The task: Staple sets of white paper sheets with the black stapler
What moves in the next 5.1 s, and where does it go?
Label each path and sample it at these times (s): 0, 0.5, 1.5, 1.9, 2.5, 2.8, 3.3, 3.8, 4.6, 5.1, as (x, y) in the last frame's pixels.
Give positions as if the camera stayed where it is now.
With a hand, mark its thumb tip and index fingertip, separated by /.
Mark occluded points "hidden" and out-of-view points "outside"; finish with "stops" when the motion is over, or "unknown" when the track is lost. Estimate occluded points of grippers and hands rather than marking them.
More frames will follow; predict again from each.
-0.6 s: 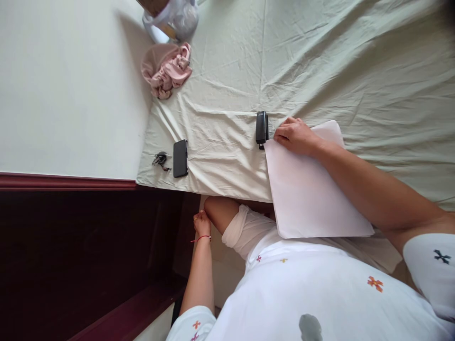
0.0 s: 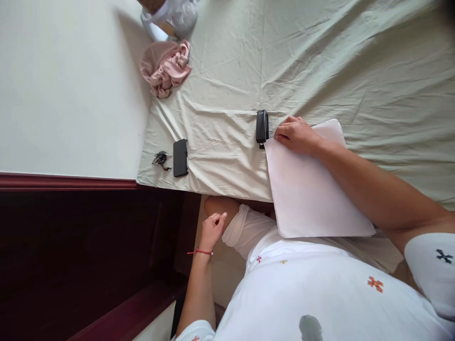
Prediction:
stack of white paper sheets: (314, 184) (324, 188) (315, 188) (313, 187) (314, 187) (308, 183) (302, 176) (298, 167) (306, 162) (306, 163)
left hand: (223, 213)/(221, 226) (256, 167)/(253, 177) (267, 168)/(265, 182) (259, 165)/(265, 174) (279, 169)/(275, 180) (275, 171)/(265, 183) (269, 170)/(263, 172) (261, 167)/(257, 168) (259, 165)/(255, 162) (258, 165)/(259, 167)
right hand: (272, 136)/(277, 143) (279, 137)/(283, 144) (281, 134)/(282, 142) (282, 133)/(283, 140) (285, 130)/(285, 137) (299, 113)/(297, 114) (324, 122)/(322, 116) (329, 134)/(334, 122) (326, 123)/(331, 117) (332, 124)/(335, 117)

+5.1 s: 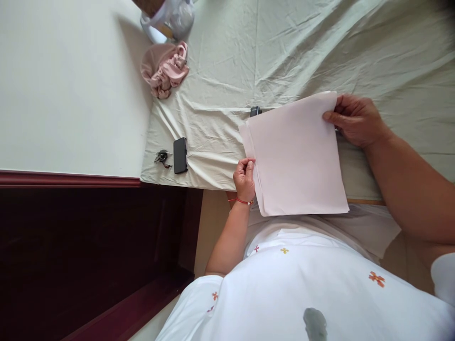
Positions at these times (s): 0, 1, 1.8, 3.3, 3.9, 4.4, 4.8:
stack of white paper sheets: (296, 156) (296, 160) (299, 160) (307, 155) stops
left hand: (251, 160)/(253, 162) (258, 164)/(251, 166) (248, 161)/(242, 156) (252, 161)/(256, 166) (254, 162)/(258, 165) (250, 161)/(254, 166) (250, 161)/(254, 164)
right hand: (319, 118)/(324, 111) (316, 126)/(315, 116) (316, 120)/(317, 116) (323, 110)/(328, 114) (319, 111)/(328, 117) (323, 106)/(331, 112) (325, 108)/(330, 112)

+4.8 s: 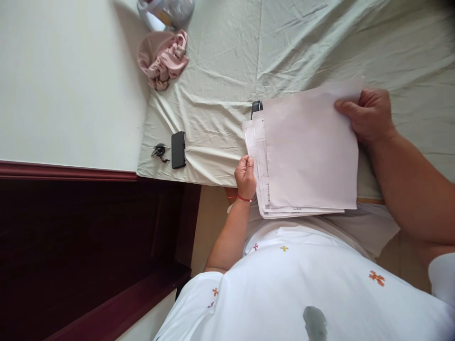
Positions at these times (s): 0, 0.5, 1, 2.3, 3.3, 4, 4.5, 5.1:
stack of white paper sheets: (307, 152) (305, 154) (304, 155) (299, 160) (295, 160) (293, 162) (296, 170) (299, 175)
left hand: (250, 157)/(255, 160) (252, 157)/(257, 159) (252, 157)/(257, 160) (253, 157)/(257, 158) (252, 157)/(257, 160) (253, 157)/(255, 163) (259, 159)/(260, 165) (266, 156)/(264, 161)
right hand: (330, 103)/(334, 108) (326, 110)/(329, 111) (325, 110)/(328, 114) (326, 109)/(335, 107) (320, 113)/(331, 110) (319, 117)/(326, 102) (322, 109)/(321, 92) (314, 123)/(310, 126)

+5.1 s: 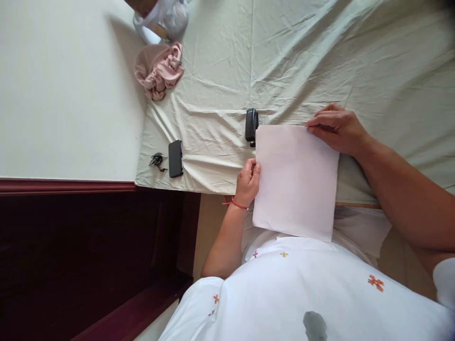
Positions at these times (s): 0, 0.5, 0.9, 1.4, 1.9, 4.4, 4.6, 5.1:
stack of white paper sheets: (296, 181) (297, 182) (299, 182) (300, 183) (298, 185) (304, 175) stops
left hand: (261, 163)/(261, 168) (259, 137)/(262, 144) (256, 141)/(262, 145) (260, 141)/(264, 146) (259, 142)/(263, 146) (249, 137)/(250, 149) (253, 138)/(249, 148) (254, 144)/(249, 149)
right hand: (308, 129)/(304, 132) (307, 129)/(304, 133) (306, 130)/(304, 131) (306, 123)/(302, 128) (273, 136)/(265, 136) (316, 133)/(319, 139) (316, 135)/(318, 140) (312, 137)/(314, 142)

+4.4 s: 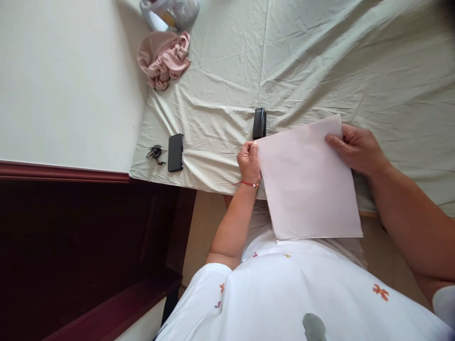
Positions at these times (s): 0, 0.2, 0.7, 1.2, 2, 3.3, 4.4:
left hand: (257, 138)/(256, 149) (260, 139)/(255, 148) (259, 144)/(255, 150) (253, 142)/(255, 147) (265, 125)/(256, 145) (250, 138)/(256, 132) (257, 153)/(258, 139)
right hand: (325, 139)/(327, 145) (325, 140)/(325, 146) (321, 142)/(322, 147) (320, 141)/(322, 147) (320, 142)/(319, 144) (327, 138)/(319, 138) (327, 139)/(323, 139)

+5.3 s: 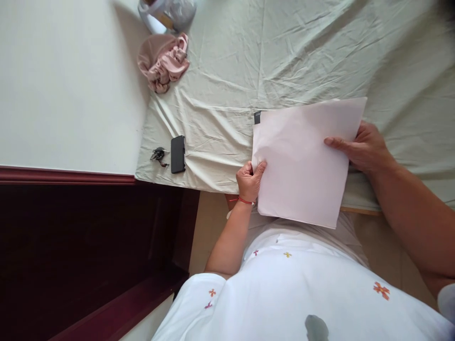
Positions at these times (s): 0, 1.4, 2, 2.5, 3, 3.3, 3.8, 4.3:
stack of white paper sheets: (303, 164) (308, 166) stops
left hand: (264, 162)/(254, 175) (258, 163)/(258, 154) (263, 164)/(257, 166) (257, 163)/(251, 161) (255, 162)/(259, 159) (257, 163)/(263, 160) (259, 166)/(264, 160) (258, 166)/(264, 164)
right hand: (324, 139)/(325, 130) (332, 136)/(341, 127) (331, 136)/(336, 123) (332, 134)/(337, 123) (330, 134)/(337, 127) (333, 131)/(340, 126) stops

